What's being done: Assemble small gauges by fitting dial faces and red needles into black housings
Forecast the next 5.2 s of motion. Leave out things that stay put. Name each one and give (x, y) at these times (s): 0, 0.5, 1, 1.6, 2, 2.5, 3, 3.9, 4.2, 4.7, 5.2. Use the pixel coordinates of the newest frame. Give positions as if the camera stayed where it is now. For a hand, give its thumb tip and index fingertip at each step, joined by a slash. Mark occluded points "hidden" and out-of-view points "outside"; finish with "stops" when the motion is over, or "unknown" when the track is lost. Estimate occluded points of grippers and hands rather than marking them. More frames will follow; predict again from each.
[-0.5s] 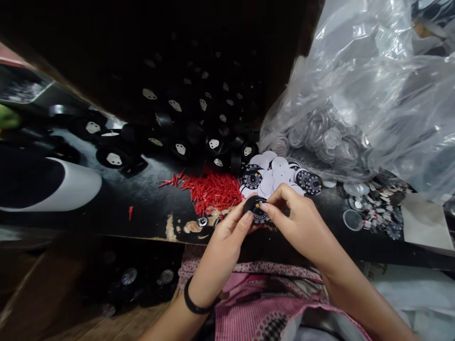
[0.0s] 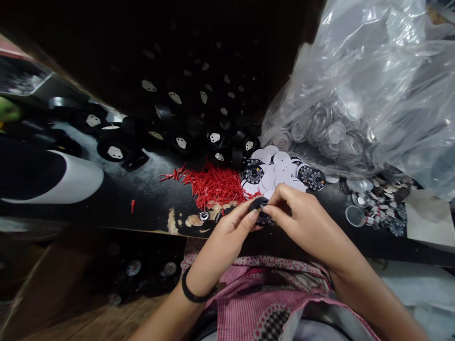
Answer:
black gauge housing: (259, 210) (254, 227) (241, 201) (246, 197) (246, 202) (248, 200) (248, 199) (250, 198) (261, 207) (260, 206) (253, 211)
black printed dial face: (264, 217) (255, 229) (242, 201) (247, 196) (249, 206) hidden hidden (250, 199) hidden hidden hidden
clear round gauge cover: hidden hidden hidden hidden hidden hidden hidden (253, 199) (262, 211) (261, 210) (255, 215)
left hand: (258, 210)/(264, 195) (255, 229)/(256, 213) (235, 201)/(238, 190) (247, 201)/(246, 186) (249, 207)/(249, 194) (243, 208)/(244, 192) unknown
right hand: (266, 206)/(272, 211) (268, 223)/(259, 217) (257, 196)/(260, 198) (256, 203)/(255, 208) (258, 208)/(262, 219) (257, 204)/(254, 206) (321, 162)/(318, 156) (265, 202)/(257, 196) (270, 179)/(266, 200) (271, 174)/(265, 195) (263, 182)/(263, 206)

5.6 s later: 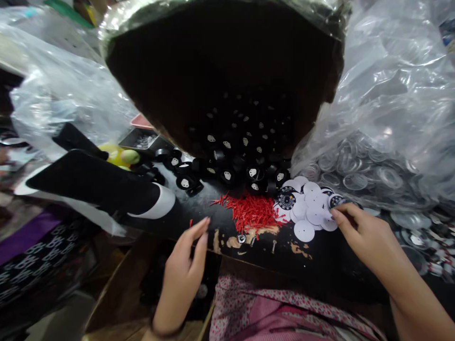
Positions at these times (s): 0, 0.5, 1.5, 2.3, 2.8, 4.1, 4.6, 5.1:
black gauge housing: hidden (227, 177) (288, 225) (272, 243) (264, 229) (256, 227) (279, 228) hidden
black printed dial face: (337, 202) (330, 218) (293, 228) (274, 247) (265, 229) (257, 227) (280, 227) hidden
red gauge needle: hidden hidden hidden hidden hidden (288, 238) (286, 236) (270, 245)
left hand: (202, 233)/(202, 219) (230, 177)/(219, 174) (280, 225)/(285, 214) (276, 249)/(275, 234) (263, 232)/(265, 223) (263, 232)/(258, 212) (275, 232)/(275, 220) unknown
right hand: (335, 215)/(335, 218) (321, 225)/(320, 211) (299, 220)/(298, 222) (301, 243)/(293, 237) (292, 221)/(294, 226) (293, 237)/(297, 245) (296, 235)/(296, 244) (276, 244)/(277, 253)

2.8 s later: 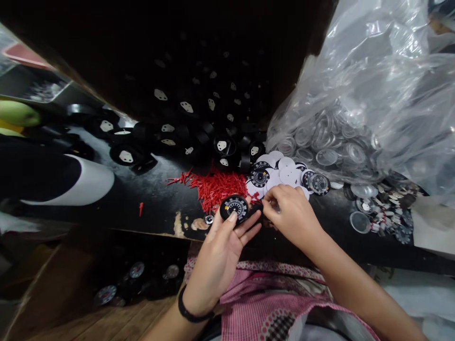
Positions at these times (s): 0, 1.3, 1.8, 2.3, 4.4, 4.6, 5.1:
black gauge housing: (234, 209) (225, 207) (251, 207) hidden (168, 208) (226, 214) (227, 206)
black printed dial face: (235, 208) (225, 207) (252, 206) hidden (168, 208) (227, 214) (228, 206)
red gauge needle: hidden (260, 217) (258, 214) (240, 225) hidden (243, 210) (251, 214)
left hand: (233, 212)/(236, 202) (233, 212)/(227, 191) (246, 211)/(247, 198) unknown
right hand: (265, 199)/(266, 204) (265, 215)/(269, 222) (268, 213)/(268, 222) (247, 223)/(247, 232) (255, 197)/(258, 199) (249, 211)/(249, 214) (258, 215)/(259, 220)

